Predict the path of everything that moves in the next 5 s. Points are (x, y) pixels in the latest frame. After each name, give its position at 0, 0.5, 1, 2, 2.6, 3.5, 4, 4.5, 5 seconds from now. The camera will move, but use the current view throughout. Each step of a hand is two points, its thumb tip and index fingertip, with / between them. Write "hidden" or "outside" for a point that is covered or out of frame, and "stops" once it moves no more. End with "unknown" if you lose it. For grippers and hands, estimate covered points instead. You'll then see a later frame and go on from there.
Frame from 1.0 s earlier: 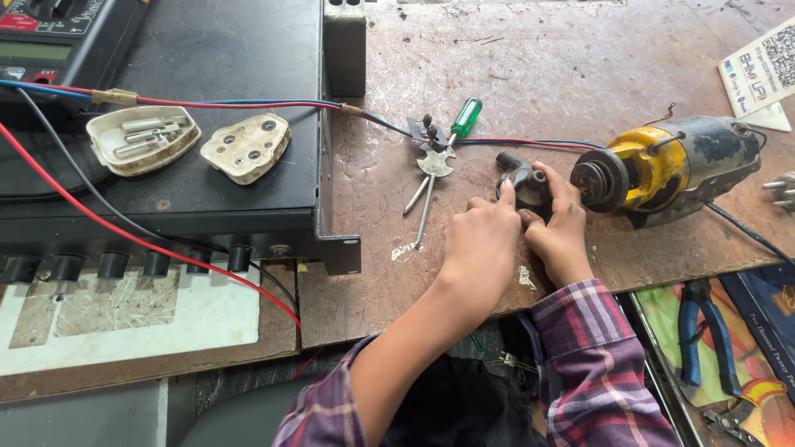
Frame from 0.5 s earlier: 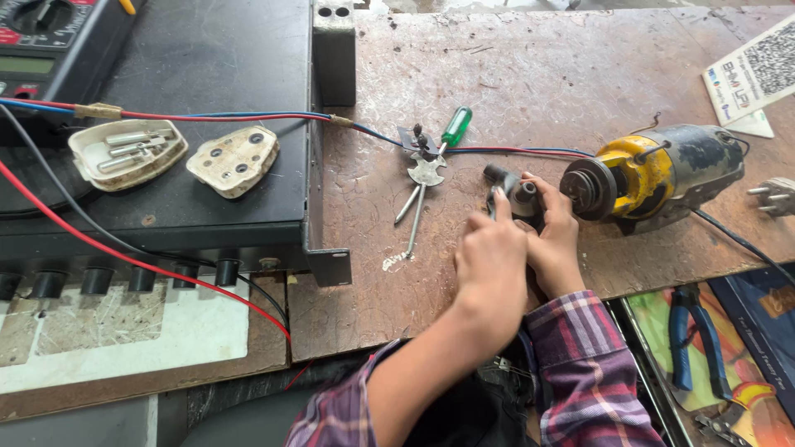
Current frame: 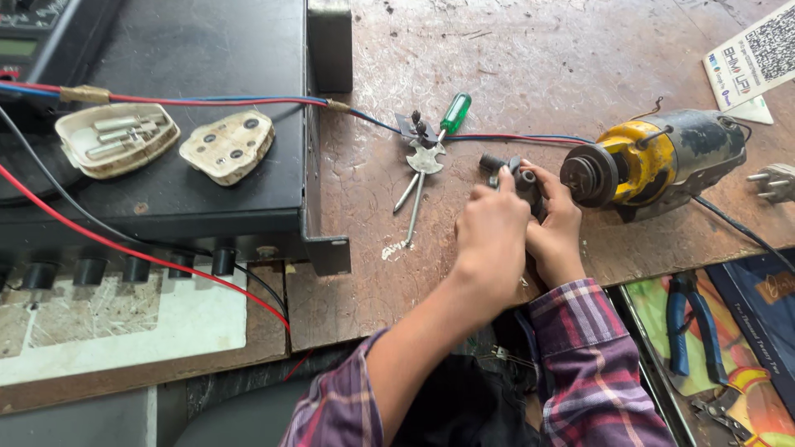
dark round pump cover with spouts: (520, 183) (521, 182) (516, 188) (512, 187) (513, 186) (513, 180) (509, 174) (522, 183) (501, 184)
grey and orange toothbrush: (491, 196) (490, 196) (489, 196) (488, 214) hidden hidden hidden (412, 233) (412, 233)
left hand: (492, 227)/(496, 193) (480, 214)/(491, 163) (470, 234)/(487, 180) (479, 260)/(482, 210) (474, 232)/(477, 177) (490, 176)/(487, 146) (466, 183)/(487, 157) (477, 189)/(501, 166) (460, 175)/(470, 150)
right hand: (512, 208)/(529, 164) (520, 212)/(529, 160) (518, 217)/(525, 166) (512, 217)/(524, 168) (514, 217)/(524, 169) (530, 204)/(518, 180) (564, 186)/(594, 160) (582, 191)/(601, 165) (559, 183)/(544, 178)

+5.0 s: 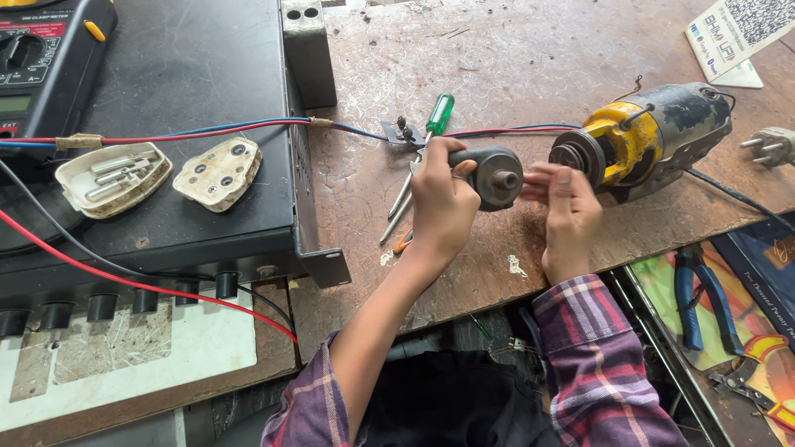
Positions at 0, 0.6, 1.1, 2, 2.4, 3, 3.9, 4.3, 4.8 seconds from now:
dark round pump cover with spouts: (496, 178) (503, 185) (508, 199) (533, 193) (535, 190) (534, 190) (539, 191) stops
grey and orange toothbrush: (410, 235) (410, 235) (410, 235) (459, 191) (437, 204) (483, 217) (500, 232) (503, 233) (463, 191)
left hand: (454, 173)/(461, 147) (469, 161)/(465, 153) (472, 185)/(462, 149) (444, 222)/(443, 196) (436, 201)/(433, 186) (471, 242)/(496, 180) (491, 267)/(515, 203) (489, 263)/(519, 203) (471, 204)/(482, 146)
right hand: (554, 170)/(539, 166) (482, 224)/(519, 154) (484, 215)/(525, 170) (501, 202)/(553, 168) (503, 201)/(557, 167) (501, 197)/(554, 166) (506, 200)/(558, 168) stops

